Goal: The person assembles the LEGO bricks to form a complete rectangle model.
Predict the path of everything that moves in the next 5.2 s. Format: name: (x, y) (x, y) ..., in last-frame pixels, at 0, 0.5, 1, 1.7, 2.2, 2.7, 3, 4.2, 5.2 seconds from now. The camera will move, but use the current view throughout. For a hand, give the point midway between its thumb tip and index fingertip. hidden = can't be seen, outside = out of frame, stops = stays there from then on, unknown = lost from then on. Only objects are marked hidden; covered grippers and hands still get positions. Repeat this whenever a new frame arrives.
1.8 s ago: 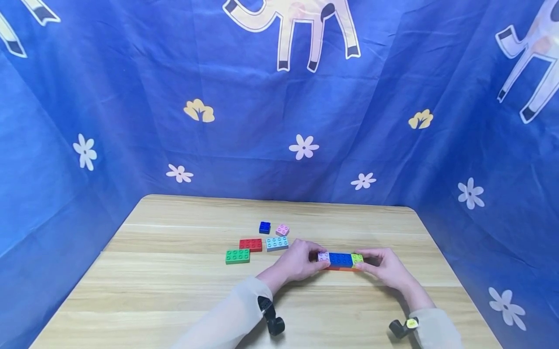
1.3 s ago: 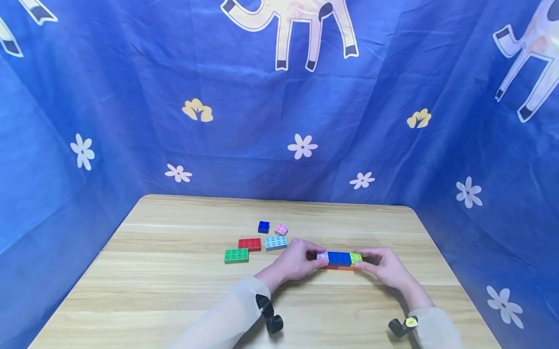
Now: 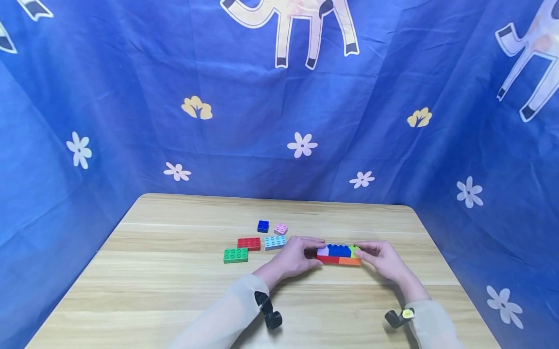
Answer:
left hand: (310, 255) (310, 253) (309, 251) (309, 247) (308, 246) (308, 246) (308, 246) (298, 233) (260, 230)
right hand: (340, 250) (341, 253) (339, 253) (339, 250) (339, 248) (340, 247) (340, 247) (339, 239) (318, 234)

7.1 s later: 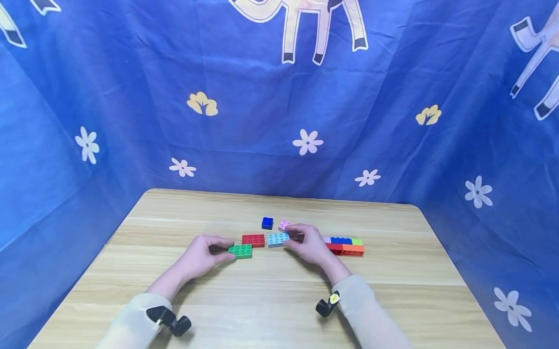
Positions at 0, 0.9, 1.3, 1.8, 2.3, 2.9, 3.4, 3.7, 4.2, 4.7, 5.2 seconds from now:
light blue LEGO brick: (279, 239) (278, 245) (275, 249) stops
right hand: (269, 237) (266, 245) (263, 249) (260, 253) (259, 254) (258, 254) (258, 254) (258, 251) (256, 241) (249, 237) (245, 238)

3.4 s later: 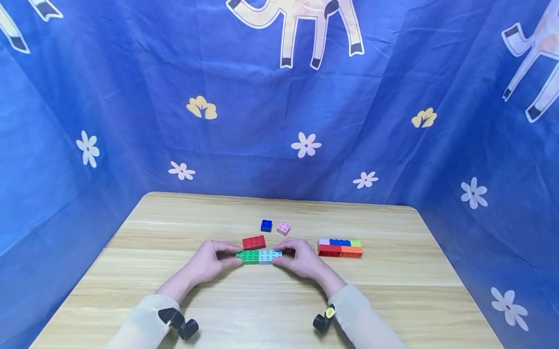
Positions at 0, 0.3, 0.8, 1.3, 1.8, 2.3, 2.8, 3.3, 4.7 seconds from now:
right hand: (257, 256) (258, 253) (255, 243) (248, 239) (245, 240) (244, 241) (245, 238) (247, 238) (249, 249)

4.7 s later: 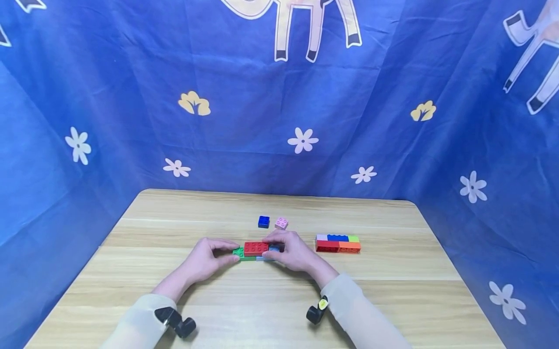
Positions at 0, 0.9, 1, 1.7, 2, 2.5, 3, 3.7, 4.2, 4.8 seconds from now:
left hand: (224, 254) (231, 250) (234, 249) stops
right hand: (246, 249) (246, 251) (245, 251) (246, 250) (246, 251) (246, 252) (246, 252) (246, 252) (251, 246) (260, 233)

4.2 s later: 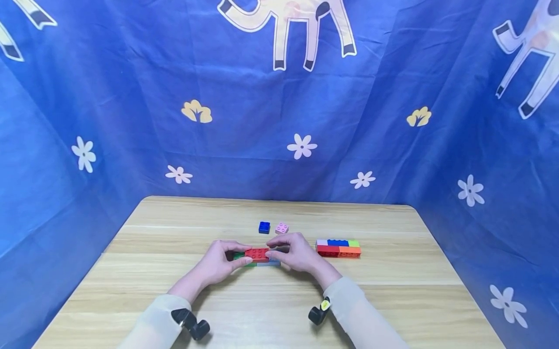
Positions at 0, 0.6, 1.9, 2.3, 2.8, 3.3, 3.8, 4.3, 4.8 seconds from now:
small pink LEGO brick: (282, 229) (282, 229) (282, 228) (282, 228) (282, 228) (280, 231) (278, 236) (275, 245) (274, 252)
right hand: (251, 250) (260, 237) (266, 229) (265, 229) (265, 229) (263, 231) (262, 237) (259, 246) (259, 253)

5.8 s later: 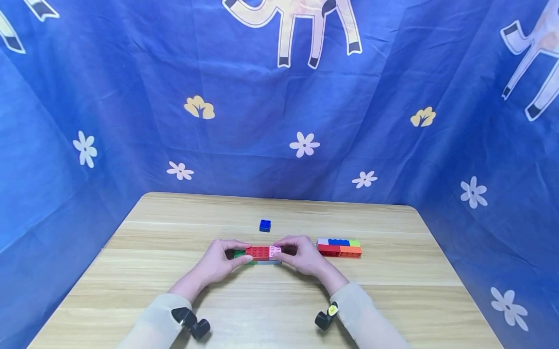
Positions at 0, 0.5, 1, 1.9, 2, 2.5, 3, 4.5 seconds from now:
left hand: (237, 254) (237, 254) (237, 254) (238, 254) (238, 253) (240, 235) (245, 222) (248, 226)

